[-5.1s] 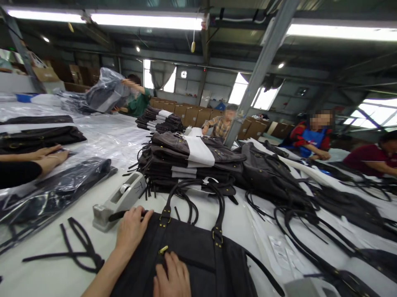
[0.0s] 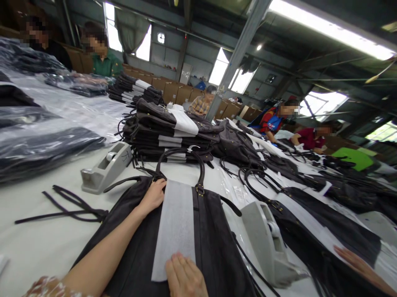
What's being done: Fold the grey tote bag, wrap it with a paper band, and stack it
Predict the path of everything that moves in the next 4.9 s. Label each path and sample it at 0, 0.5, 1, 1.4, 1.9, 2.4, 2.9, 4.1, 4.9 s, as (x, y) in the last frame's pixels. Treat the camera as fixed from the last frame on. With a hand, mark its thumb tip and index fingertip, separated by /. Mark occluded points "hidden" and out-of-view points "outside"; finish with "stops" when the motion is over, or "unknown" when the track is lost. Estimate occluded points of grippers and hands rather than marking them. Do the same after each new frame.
white paper band: (176, 227) (173, 233) (173, 232) (172, 231) (175, 230) (173, 240) stops
left hand: (161, 188)/(170, 185) (182, 202)/(182, 188) (187, 220)/(188, 201) (188, 219)/(188, 200) outside/(171, 267) outside/(167, 291) outside/(167, 294) (155, 290)/(167, 285) outside/(168, 292)
right hand: (177, 272)/(166, 263) (172, 274)/(161, 266) (172, 277)/(161, 268) (162, 279)/(164, 283) (166, 285)/(166, 284) outside outside outside outside

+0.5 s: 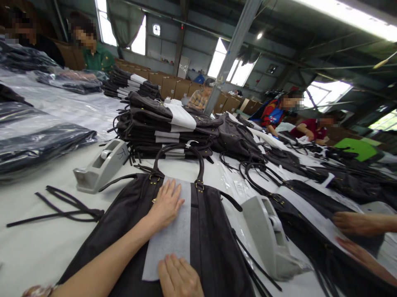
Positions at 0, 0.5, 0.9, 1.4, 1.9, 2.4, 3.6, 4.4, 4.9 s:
white paper band: (172, 231) (171, 229) (170, 229) (173, 228) (171, 238) (171, 238) (171, 238) (171, 238) (167, 274)
left hand: (181, 199)/(180, 185) (187, 217)/(187, 197) (187, 216)/(187, 197) outside/(169, 266) outside/(166, 291) outside/(166, 293) (153, 291)/(165, 284) outside/(167, 292) outside/(168, 294)
right hand: (170, 274)/(160, 265) (170, 277)/(159, 267) (160, 279)/(162, 282) (164, 285)/(165, 283) outside outside outside outside outside

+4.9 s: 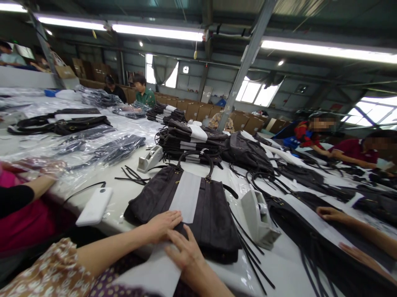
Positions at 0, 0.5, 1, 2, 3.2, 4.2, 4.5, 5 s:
white paper band: (184, 206) (184, 209) (184, 209) (185, 207) (187, 195) (186, 205) stops
left hand: (178, 233)/(184, 220) (176, 209)/(180, 212) (180, 203)/(177, 205) (179, 198)/(176, 202) (191, 230)/(186, 205) (192, 234)/(190, 215) stops
right hand: (168, 254)/(164, 248) (187, 213)/(189, 214) (192, 208)/(192, 213) (194, 206)/(195, 211) (187, 205)/(186, 196) (281, 210)/(276, 216) (273, 223)/(277, 233) (276, 223)/(279, 230)

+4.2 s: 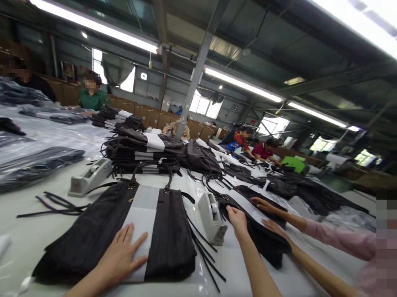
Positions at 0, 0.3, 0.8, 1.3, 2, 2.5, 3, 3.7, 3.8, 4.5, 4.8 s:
piece of clear tape: hidden hidden (218, 216) (208, 223) (185, 238) (141, 206) (140, 204) hidden hidden hidden hidden
right hand: (224, 203)/(221, 210) (219, 217)/(222, 224) (221, 216)/(223, 221) unknown

